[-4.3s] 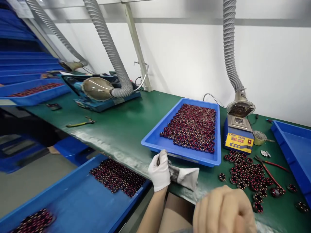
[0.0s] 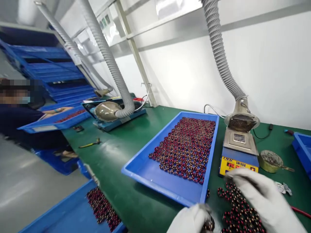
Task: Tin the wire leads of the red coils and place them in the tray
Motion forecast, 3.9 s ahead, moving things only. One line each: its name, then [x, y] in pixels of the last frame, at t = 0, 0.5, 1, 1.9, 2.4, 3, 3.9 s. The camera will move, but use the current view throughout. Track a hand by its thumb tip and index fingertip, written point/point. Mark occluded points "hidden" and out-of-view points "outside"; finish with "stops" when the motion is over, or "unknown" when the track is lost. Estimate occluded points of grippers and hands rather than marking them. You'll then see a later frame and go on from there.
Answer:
red wire-wound ring coil: [208, 224] [235, 159] [238, 166] [223, 161] [226, 159] [225, 163] [228, 165]
left hand: [200, 227]/[204, 226] [231, 167]/[236, 153] [240, 172]/[236, 161] [211, 152]/[218, 153] [228, 169]/[234, 159] [222, 157]/[225, 158] [215, 154]/[216, 148]
right hand: [237, 182]/[231, 176] [253, 160]/[237, 150] [254, 161]/[246, 160] [226, 165]/[225, 155] [233, 163]/[227, 153] [233, 166]/[228, 155] [237, 169]/[231, 159]

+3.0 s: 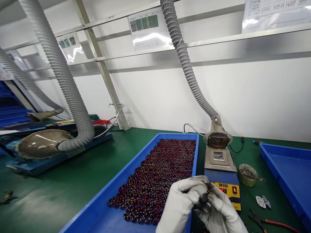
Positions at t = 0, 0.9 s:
left hand: [202, 187]/[205, 188] [193, 187]/[194, 178]
right hand: [212, 198]/[207, 183] [216, 201]/[210, 189]

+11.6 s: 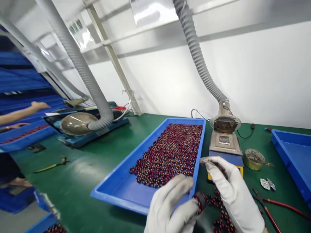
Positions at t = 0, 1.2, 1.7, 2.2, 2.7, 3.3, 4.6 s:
red wire-wound ring coil: [199, 202] [200, 167] [199, 166] [197, 167] [200, 164] [196, 170] [190, 172]
left hand: [185, 202]/[193, 197] [195, 168]/[203, 160] [195, 168]/[200, 159] [189, 164]/[193, 156] [193, 173]/[196, 154] [200, 183]/[201, 163] [181, 165]/[181, 164]
right hand: [207, 169]/[200, 164] [206, 167]/[205, 160] [203, 168]/[202, 156] [201, 167]/[197, 159] [207, 165]/[200, 158] [203, 170]/[200, 161] [198, 174]/[194, 163]

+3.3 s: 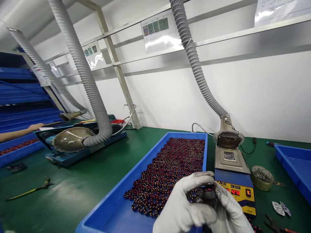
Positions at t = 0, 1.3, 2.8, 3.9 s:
red wire-wound ring coil: [209, 193] [204, 197] [207, 197] [216, 196]
left hand: [215, 210]/[214, 184] [194, 188]/[195, 187] [200, 194]/[205, 195] [207, 184]/[203, 179]
right hand: [217, 193]/[212, 182] [213, 198]/[205, 185] [209, 199]/[211, 189] [214, 201]/[217, 212]

